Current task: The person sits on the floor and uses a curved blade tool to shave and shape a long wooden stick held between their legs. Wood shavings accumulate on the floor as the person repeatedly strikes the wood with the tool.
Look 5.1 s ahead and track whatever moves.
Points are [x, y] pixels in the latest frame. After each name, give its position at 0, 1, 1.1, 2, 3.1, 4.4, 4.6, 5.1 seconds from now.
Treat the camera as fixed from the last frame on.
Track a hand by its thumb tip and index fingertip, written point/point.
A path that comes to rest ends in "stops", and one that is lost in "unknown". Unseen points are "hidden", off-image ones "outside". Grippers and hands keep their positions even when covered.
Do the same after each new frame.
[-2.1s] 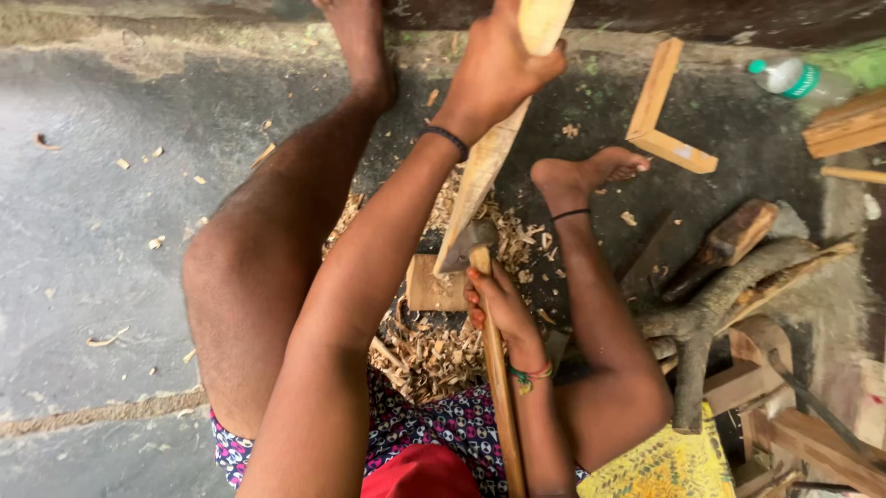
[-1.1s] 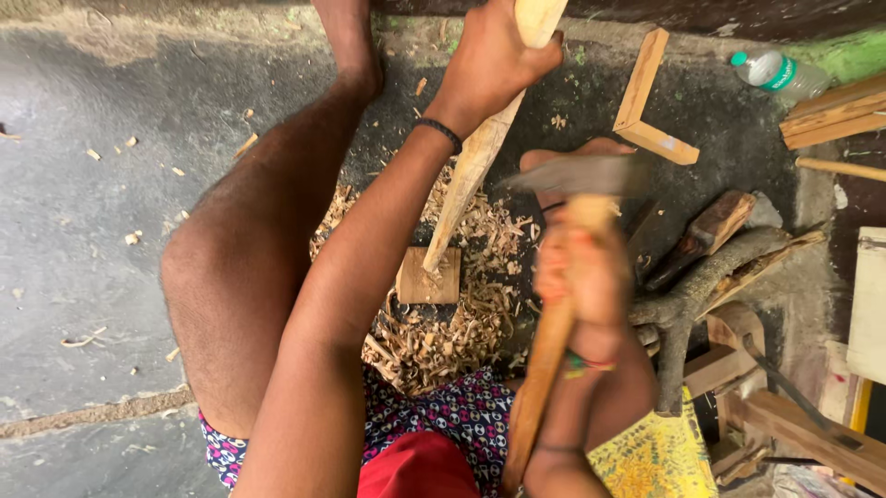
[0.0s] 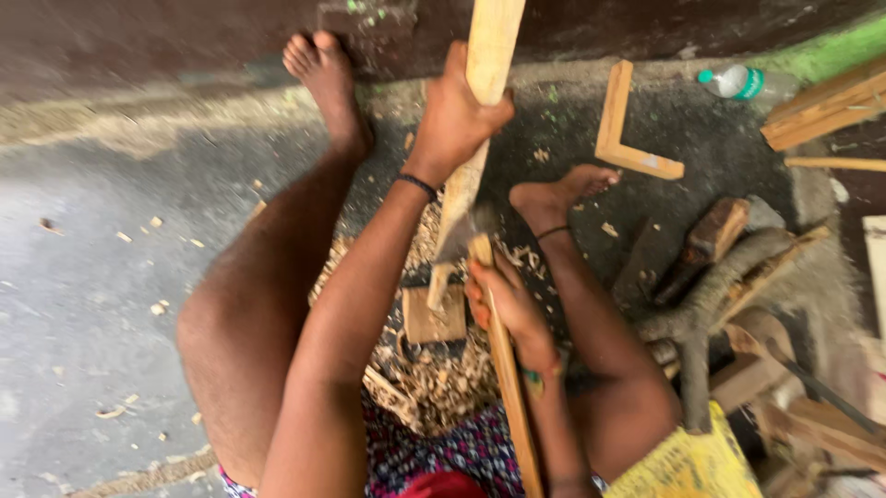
long tapered wooden stick: [472, 155] [464, 162] [466, 164] [462, 171] stops
wooden-handled adze with curved blade: [493, 311] [529, 308] [576, 298] [585, 326] [485, 355] [482, 341] [486, 345] [486, 334]
left hand: [511, 97]/[485, 62] [505, 86]/[480, 45] [507, 90]/[480, 50] [505, 89]/[485, 70] [508, 88]/[498, 80] [512, 101]/[512, 97] [505, 100]/[502, 104] [506, 97]/[501, 109]
right hand: [477, 264]/[470, 263] [525, 260]/[513, 255] [584, 266]/[563, 251] [590, 290]/[563, 269] [468, 313]/[464, 315] [467, 298]/[461, 299] stops

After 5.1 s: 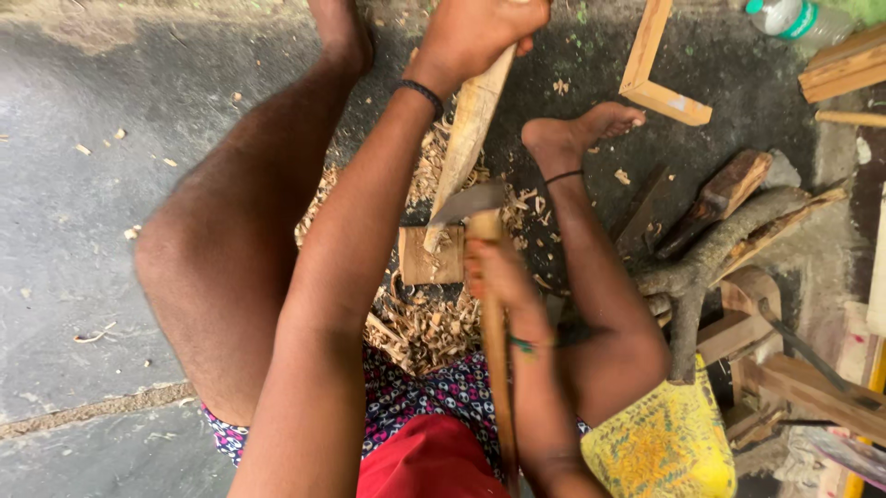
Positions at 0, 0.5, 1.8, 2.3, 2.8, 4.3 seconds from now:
long tapered wooden stick: [478, 104] [481, 110] [484, 83] [492, 85] [471, 69] [482, 51]
wooden-handled adze with curved blade: [490, 284] [545, 286] [471, 308] [470, 304] [466, 311] [602, 260]
left hand: [545, 9]/[536, 25] [548, 9]/[540, 19] [543, 12]/outside outside outside outside
right hand: [472, 246]/[466, 244] [543, 245]/[532, 237] [448, 269]/[448, 266] [443, 266]/[440, 272] [441, 277]/[444, 255] [622, 196]/[593, 177]

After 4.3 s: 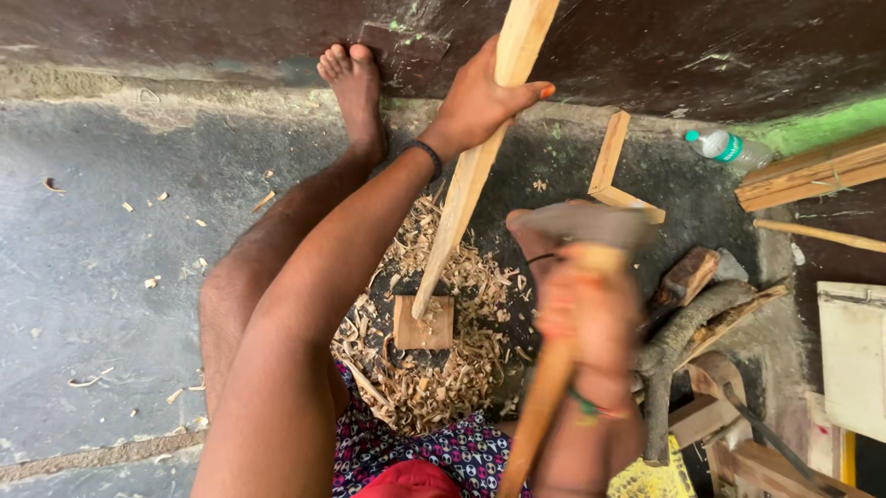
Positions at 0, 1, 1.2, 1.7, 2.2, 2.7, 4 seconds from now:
long tapered wooden stick: [479, 155] [486, 159] [488, 155] [488, 158] [485, 164] [481, 164] [494, 211]
wooden-handled adze with curved blade: [570, 321] [750, 358] [524, 287] [708, 309] [527, 287] [734, 318] [551, 389]
left hand: [547, 90]/[522, 35] [542, 91]/[530, 52] [542, 86]/[532, 48] [539, 94]/[532, 55] [525, 93]/[515, 57] [537, 90]/[524, 53] [547, 170]/[542, 104]
right hand: [585, 270]/[563, 254] [745, 333]/[701, 292] [527, 242]/[513, 240] [734, 285]/[694, 256] [520, 227]/[506, 232] [763, 284]/[720, 263] [546, 344]/[537, 330]

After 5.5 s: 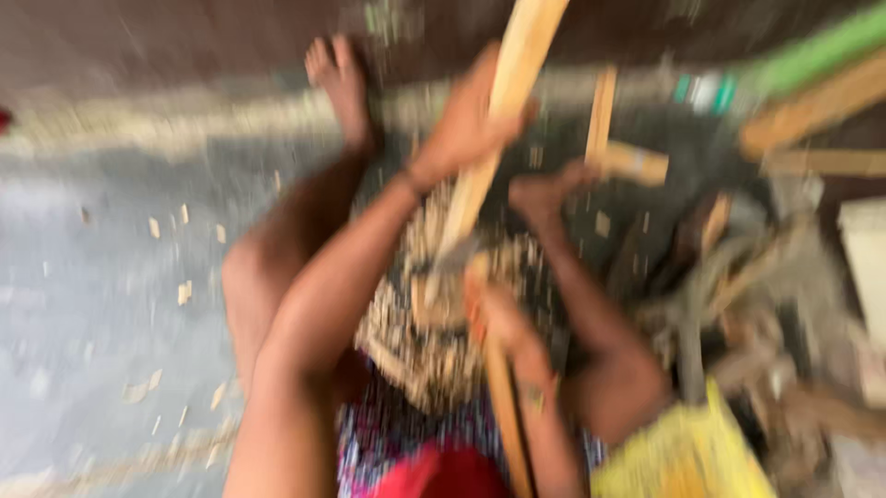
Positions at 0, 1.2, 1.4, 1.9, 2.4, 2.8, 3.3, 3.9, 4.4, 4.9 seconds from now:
long tapered wooden stick: [485, 163] [478, 168] [476, 166] [467, 169] [468, 149] [471, 171] [472, 167] [463, 162] [485, 158] [460, 154]
wooden-handled adze with curved blade: [490, 332] [714, 341] [512, 304] [696, 335] [505, 292] [691, 337] [534, 321] [496, 310] [668, 334] [507, 308]
left hand: [524, 104]/[512, 58] [523, 105]/[508, 77] [516, 103]/[500, 67] [511, 104]/[493, 80] [503, 90]/[483, 65] [521, 99]/[510, 57] [518, 105]/[500, 75] [510, 112]/[493, 72] [530, 107]/[512, 78] [498, 96]/[476, 77]
right hand: [468, 275]/[471, 281] [733, 342]/[695, 303] [500, 261]/[495, 262] [699, 328]/[668, 300] [486, 253]/[485, 255] [684, 321]/[664, 297] [520, 274]/[517, 275] [481, 269]/[481, 275] [688, 335]/[664, 299] [491, 265]/[489, 271]

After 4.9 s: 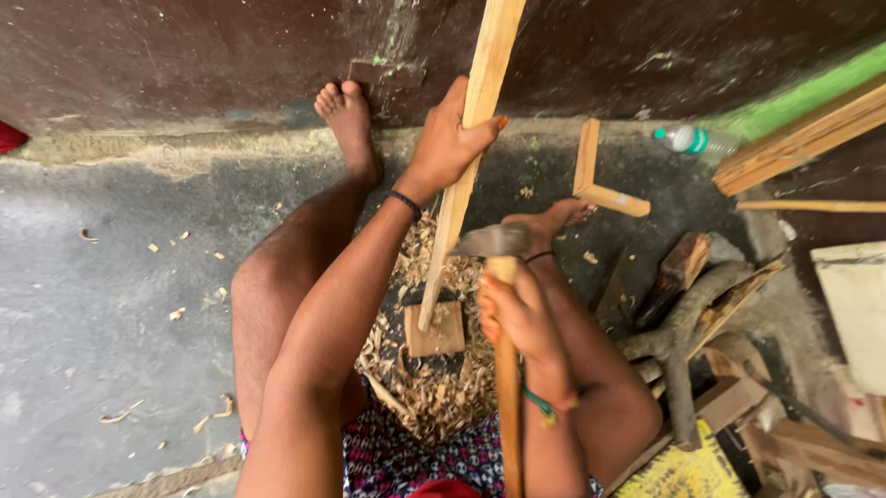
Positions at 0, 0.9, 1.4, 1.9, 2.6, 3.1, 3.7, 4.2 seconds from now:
long tapered wooden stick: [464, 173] [474, 183] [467, 190] [469, 194] [474, 191] [469, 190] [475, 182] [488, 190]
wooden-handled adze with curved blade: [504, 321] [545, 340] [477, 346] [674, 352] [645, 372] [471, 350] [569, 345] [543, 340]
left hand: [500, 121]/[481, 104] [514, 134]/[496, 112] [505, 140]/[490, 118] [514, 136]/[494, 117] [512, 140]/[489, 123] [511, 129]/[492, 93] [518, 131]/[496, 108] [531, 135]/[500, 113]
right hand: [489, 279]/[487, 284] [530, 298]/[523, 296] [457, 297]/[452, 289] [682, 357]/[675, 365] [671, 351]/[641, 316] [446, 312]/[444, 290] [572, 312]/[559, 305] [534, 296]/[527, 288]

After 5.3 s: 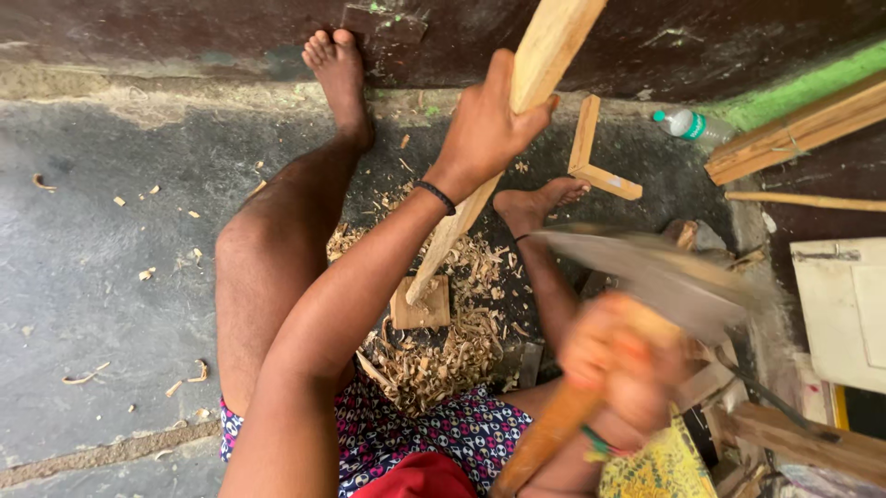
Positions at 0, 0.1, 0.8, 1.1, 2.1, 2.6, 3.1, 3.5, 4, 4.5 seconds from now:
wooden-handled adze with curved blade: [616, 353] [514, 316] [659, 374] [497, 315] [571, 334] [483, 315] [642, 361] [502, 322] [526, 333] [599, 315]
left hand: [550, 101]/[516, 71] [550, 102]/[514, 73] [557, 120]/[525, 84] [540, 110]/[506, 79] [550, 106]/[513, 72] [537, 108]/[501, 78] [555, 120]/[521, 85] [539, 119]/[504, 88] [558, 128]/[523, 94] [539, 104]/[502, 73]
right hand: [608, 313]/[589, 296] [511, 261]/[504, 258] [640, 336]/[617, 312] [483, 270]/[480, 269] [574, 300]/[563, 284] [472, 267]/[470, 271] [642, 329]/[630, 309] [492, 283]/[488, 286] [528, 295]/[524, 294] [605, 287]/[594, 268]

